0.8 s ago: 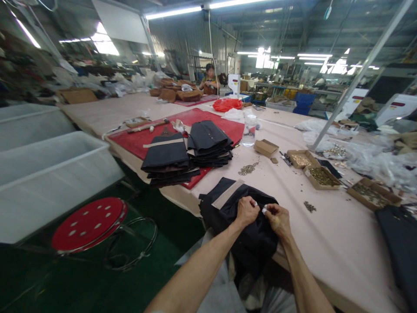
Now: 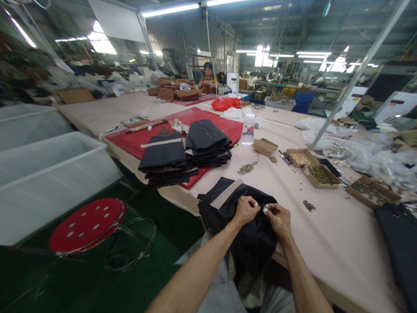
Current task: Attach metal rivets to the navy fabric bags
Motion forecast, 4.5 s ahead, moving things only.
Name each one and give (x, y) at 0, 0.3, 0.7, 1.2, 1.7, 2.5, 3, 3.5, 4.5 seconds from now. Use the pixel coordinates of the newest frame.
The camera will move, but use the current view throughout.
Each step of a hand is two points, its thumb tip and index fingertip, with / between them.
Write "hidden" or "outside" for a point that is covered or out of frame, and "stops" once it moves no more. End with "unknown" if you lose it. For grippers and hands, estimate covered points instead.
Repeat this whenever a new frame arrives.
small metal ring buckle: hidden hidden hidden hidden hidden hidden (265, 203) (264, 205) (257, 207)

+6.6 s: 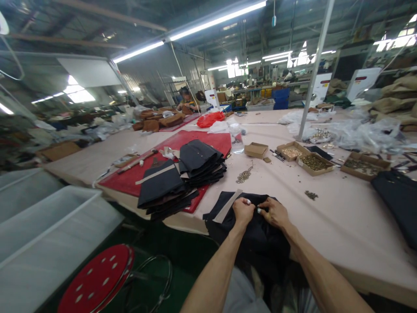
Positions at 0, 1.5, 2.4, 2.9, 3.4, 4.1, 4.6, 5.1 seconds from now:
navy fabric bag with beige strip: (253, 233) (255, 230) (254, 231) (253, 229) (249, 221) (247, 221) (250, 227) (252, 232)
left hand: (252, 206)/(251, 204) (257, 210)/(255, 209) (251, 209)/(250, 203) (257, 209)/(250, 203) (255, 204)/(249, 196) (252, 204)/(248, 198) (253, 209)/(248, 201) (252, 210)/(248, 203)
right hand: (262, 210)/(259, 206) (261, 209)/(264, 207) (262, 210)/(264, 206) (262, 209)/(264, 206) (285, 195)/(284, 192) (316, 193)/(318, 193) (313, 196)/(315, 198) (259, 210)/(258, 209)

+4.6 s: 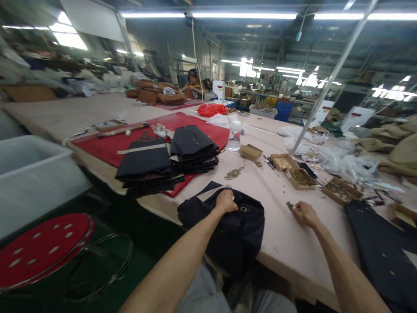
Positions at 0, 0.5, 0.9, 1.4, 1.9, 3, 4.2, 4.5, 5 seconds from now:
navy fabric bag with beige strip: (228, 226) (229, 232) (228, 230) (227, 228) (228, 224) (228, 231) (237, 236) (237, 247) (205, 304)
left hand: (235, 209)/(232, 201) (234, 211)/(232, 203) (233, 209)/(231, 202) (231, 209)/(230, 202) (232, 207)/(231, 200) (233, 215)/(232, 204) (215, 265)/(216, 252) (193, 261)/(189, 256) outside
right hand: (294, 210)/(295, 212) (241, 211)/(240, 210) (240, 212)/(238, 211) (241, 209)/(239, 208) (240, 208)/(239, 205) (240, 210)/(241, 207) (260, 210)/(253, 208) (260, 204)/(255, 201) (229, 231)/(223, 226)

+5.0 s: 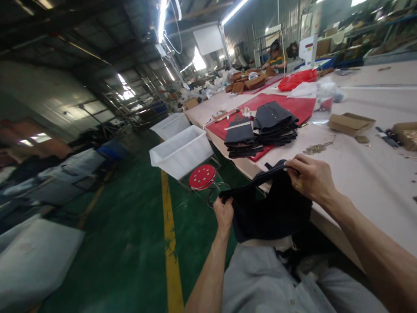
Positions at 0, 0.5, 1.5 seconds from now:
navy fabric bag with beige strip: (268, 207) (260, 192) (270, 192)
left hand: (231, 197)/(232, 195) (227, 186)/(227, 184) (227, 194)/(231, 185)
right hand: (290, 169)/(286, 166) (276, 156)/(275, 155) (305, 160)/(303, 159)

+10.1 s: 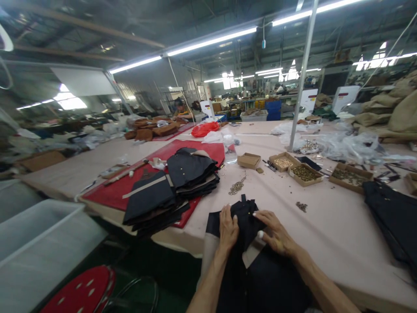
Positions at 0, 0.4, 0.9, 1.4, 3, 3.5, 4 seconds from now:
navy fabric bag with beige strip: (251, 261) (249, 259) (265, 264) (265, 267) (310, 179) (310, 204) (286, 225)
left hand: (234, 218)/(232, 207) (232, 215)/(235, 218) (219, 209)/(221, 214) (227, 207)/(226, 211) unknown
right hand: (260, 236)/(255, 217) (259, 232)/(260, 225) (286, 234)/(288, 225) (293, 233)/(289, 223) (379, 237)/(354, 221) (344, 215)/(331, 199) (313, 212)/(301, 187)

